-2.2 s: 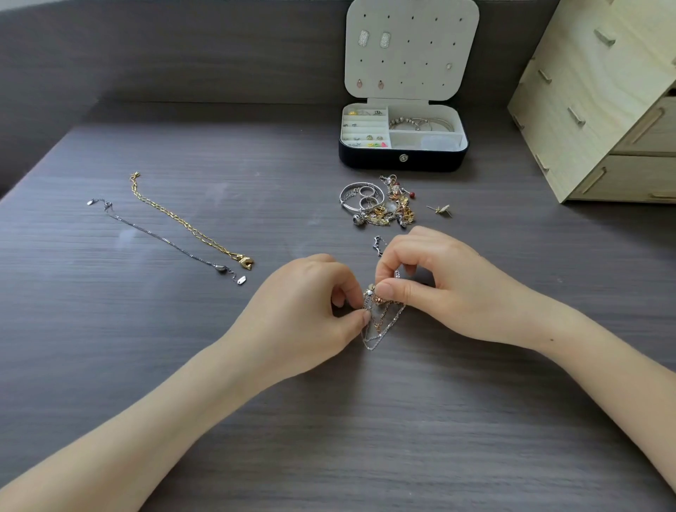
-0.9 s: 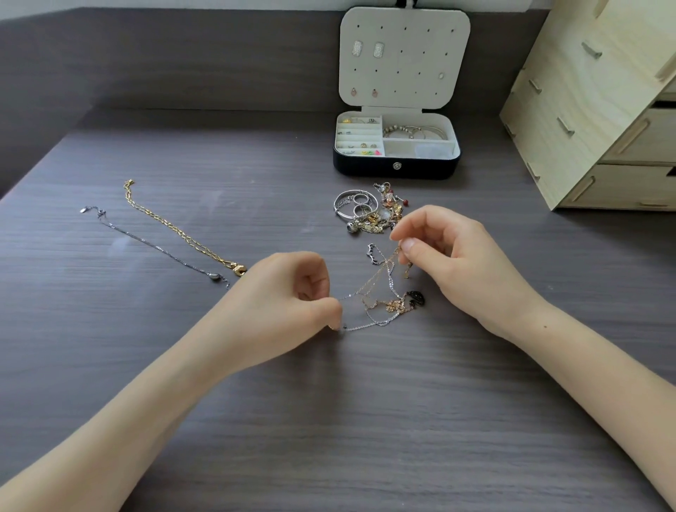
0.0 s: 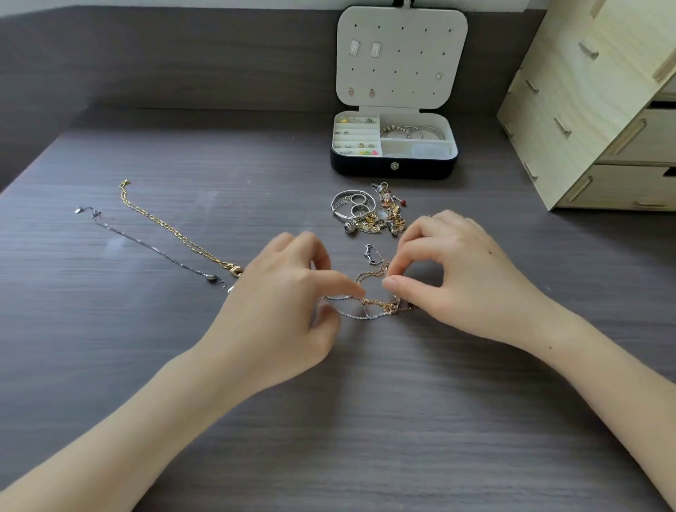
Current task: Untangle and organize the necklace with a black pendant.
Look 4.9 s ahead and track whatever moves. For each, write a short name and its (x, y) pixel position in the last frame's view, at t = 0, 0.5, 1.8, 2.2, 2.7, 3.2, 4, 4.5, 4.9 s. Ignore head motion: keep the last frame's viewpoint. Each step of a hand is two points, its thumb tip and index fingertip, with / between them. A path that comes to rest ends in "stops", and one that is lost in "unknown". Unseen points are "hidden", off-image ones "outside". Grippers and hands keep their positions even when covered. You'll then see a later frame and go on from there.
gold necklace with black swan pendant: (378, 301) (387, 311) (413, 319) (405, 310) (395, 319) (394, 319) (401, 305) (400, 311) (404, 336)
silver necklace with antler pendant: (364, 316) (382, 325) (407, 315) (406, 307) (401, 306) (401, 309) (397, 313) (396, 312) (392, 317)
left hand: (326, 301)/(362, 297) (331, 307)/(362, 334) (412, 294)/(407, 295) (394, 291)/(394, 297) (390, 295)/(395, 301) (379, 295)/(385, 298) (390, 289)/(396, 282) (383, 282)/(389, 277) (360, 314)/(374, 318)
right hand: (378, 280)/(385, 285) (404, 330)/(418, 327) (405, 305)/(417, 314) (404, 308)/(419, 312) (401, 302)/(392, 297) (401, 295)/(409, 300) (408, 316)/(417, 311) (409, 314)/(417, 316) (429, 374)/(434, 378)

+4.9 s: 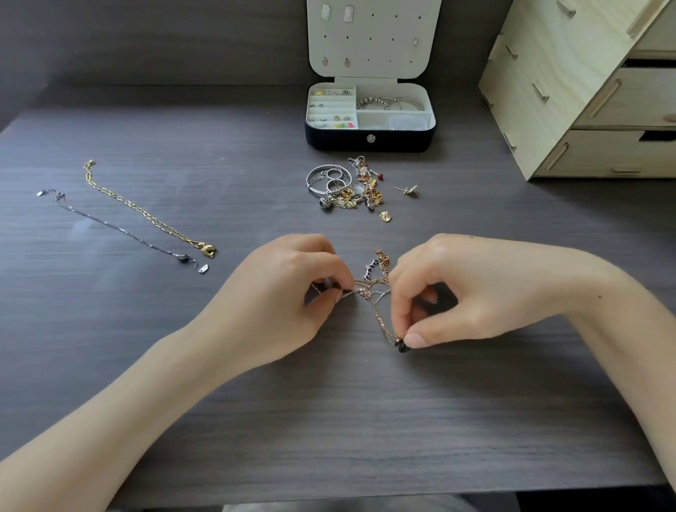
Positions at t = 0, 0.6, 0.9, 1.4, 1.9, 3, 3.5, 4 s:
gold necklace with black swan pendant: (377, 308) (377, 317) stops
silver necklace with antler pendant: (364, 289) (343, 292) (343, 293) (362, 291) (360, 292) (358, 295) (356, 294) (361, 287)
left hand: (334, 289)/(349, 292) (339, 296)/(352, 289) (351, 301)/(358, 297) (370, 301)/(368, 304) (367, 304)/(364, 310) (360, 306)/(363, 305) (358, 293)/(357, 302) (355, 292)/(356, 300)
right hand: (400, 344)/(405, 347) (361, 298)/(366, 295) (364, 294)/(367, 299) (364, 291)/(372, 301) (363, 300)/(362, 304) (361, 299)/(365, 309) (360, 299)/(366, 312) (370, 299)/(373, 311)

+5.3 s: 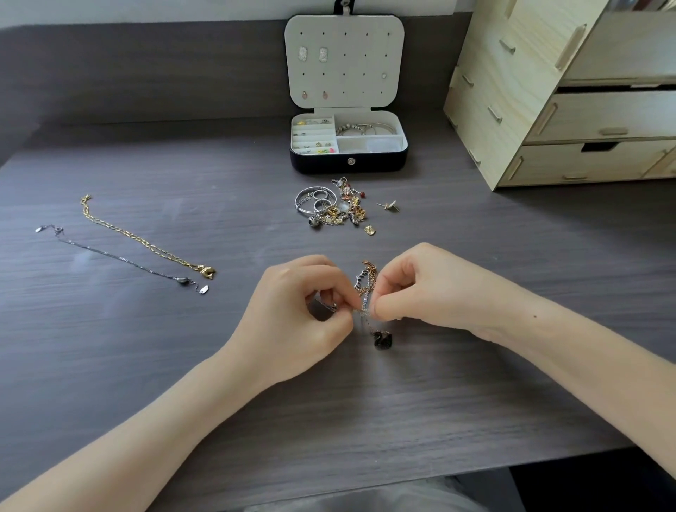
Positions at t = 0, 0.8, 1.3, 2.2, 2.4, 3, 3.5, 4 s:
gold necklace with black swan pendant: (372, 320) (364, 304) (364, 309) (366, 292) (366, 290) (365, 290) stops
silver necklace with antler pendant: (362, 296) (360, 295) (360, 308) (364, 297) (364, 294) (364, 293) (358, 298) (350, 302)
left hand: (345, 306)/(363, 311) (344, 305)/(348, 298) (338, 310)/(357, 307) (363, 285)/(357, 297) (358, 283)/(355, 298) (356, 290)/(355, 308) (357, 280)/(355, 300) (357, 274)/(371, 297)
right hand: (368, 315)/(372, 322) (362, 308)/(374, 320) (364, 313)/(374, 320) (366, 307)/(377, 319) (367, 304)/(382, 309) (362, 295)/(375, 304) (368, 294)/(373, 304) (368, 292)/(375, 302)

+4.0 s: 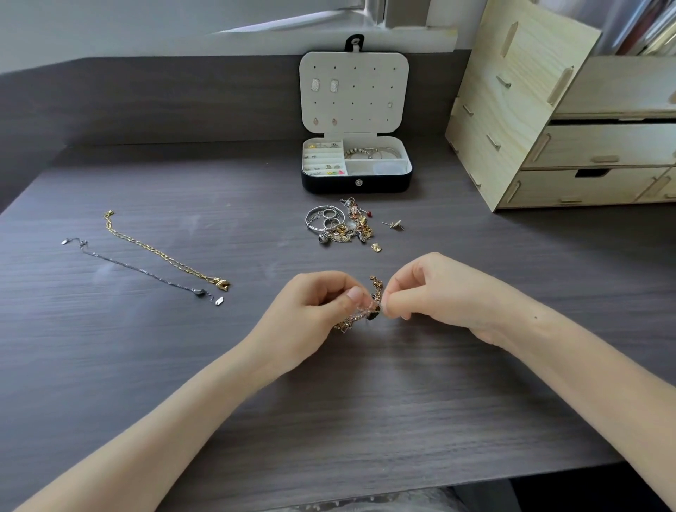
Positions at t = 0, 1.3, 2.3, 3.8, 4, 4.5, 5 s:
gold necklace with black swan pendant: (370, 307) (368, 309) (373, 296) (346, 338) (353, 338) (350, 328) (352, 340)
left hand: (366, 288)/(379, 310) (383, 285)/(370, 304) (367, 270)/(379, 274) (305, 282)/(314, 279) (317, 289)/(336, 291) (298, 298)/(318, 315) (302, 309)/(341, 314)
right hand: (375, 306)/(382, 314) (377, 302)/(400, 298) (374, 274)/(379, 289) (383, 264)/(388, 266) (394, 254)/(398, 255) (311, 229)/(317, 232) (324, 274)/(328, 267)

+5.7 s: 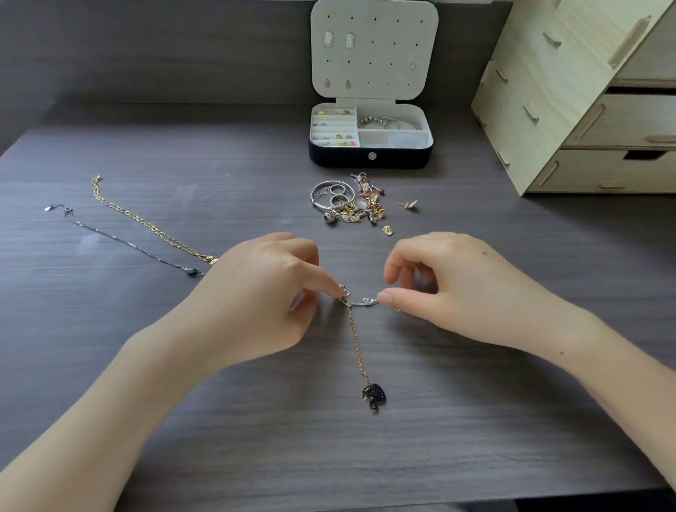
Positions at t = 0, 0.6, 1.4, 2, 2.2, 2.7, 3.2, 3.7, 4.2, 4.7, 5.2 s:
gold necklace with black swan pendant: (356, 340) (355, 341) (354, 334) (357, 340) (357, 342) (361, 329) (367, 325) (368, 327) (364, 334) (344, 306) (368, 316)
silver necklace with antler pendant: (363, 303) (386, 322) (378, 315) (382, 319) (382, 319) (382, 316) (387, 311) (367, 311) (364, 304) (345, 344) (381, 338)
left hand: (311, 287)/(346, 300) (304, 298)/(343, 310) (299, 301)/(324, 322) (342, 312)/(340, 311) (339, 306)/(338, 312) (337, 313)/(332, 310) (336, 313)/(326, 324) (339, 307)/(332, 316) (348, 310)/(341, 318) (355, 352)/(346, 352) (346, 351)/(335, 355)
right hand: (375, 295)/(390, 289) (344, 286)/(371, 291) (347, 284)/(361, 273) (358, 295)/(355, 295) (360, 289)/(364, 291) (376, 289)/(374, 284) (383, 287)/(386, 289) (374, 357)/(371, 356) (373, 322)/(366, 322) (343, 352)/(343, 339) (359, 327)/(369, 319)

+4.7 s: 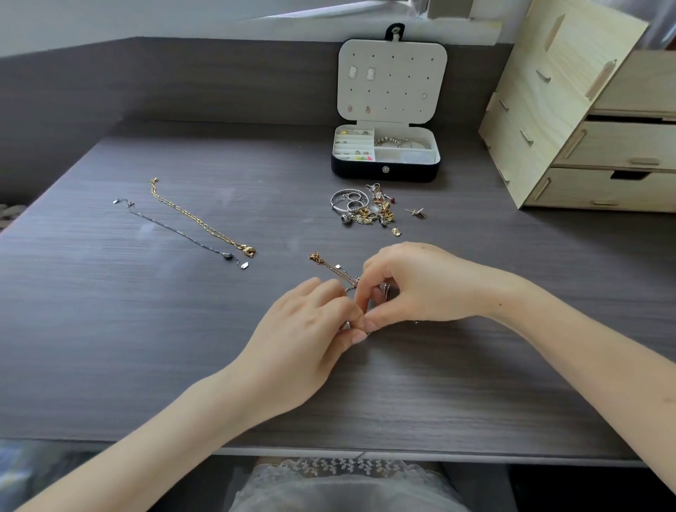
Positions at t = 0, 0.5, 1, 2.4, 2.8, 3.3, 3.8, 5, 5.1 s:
gold necklace with black swan pendant: (354, 287) (374, 293) (385, 311) (383, 318) (382, 318) (381, 310) (383, 319) (404, 285) (404, 281)
silver necklace with antler pendant: (354, 319) (385, 317) (375, 328) (329, 328) (333, 322) (340, 318) (338, 326) (344, 314) (340, 316)
left hand: (362, 324)/(354, 328) (354, 324)/(344, 331) (351, 311)/(345, 319) (333, 265)/(328, 272) (338, 268)/(343, 266) (335, 262)/(331, 266) (359, 270)/(348, 270) (353, 246)/(346, 243) (364, 252)/(356, 249)
right hand: (351, 324)/(352, 315) (366, 303)/(375, 296) (391, 361)/(395, 354) (364, 286)/(360, 284) (350, 274)/(353, 276) (369, 242)/(373, 246) (352, 267)/(369, 263) (381, 226)/(376, 219) (382, 222)/(374, 217)

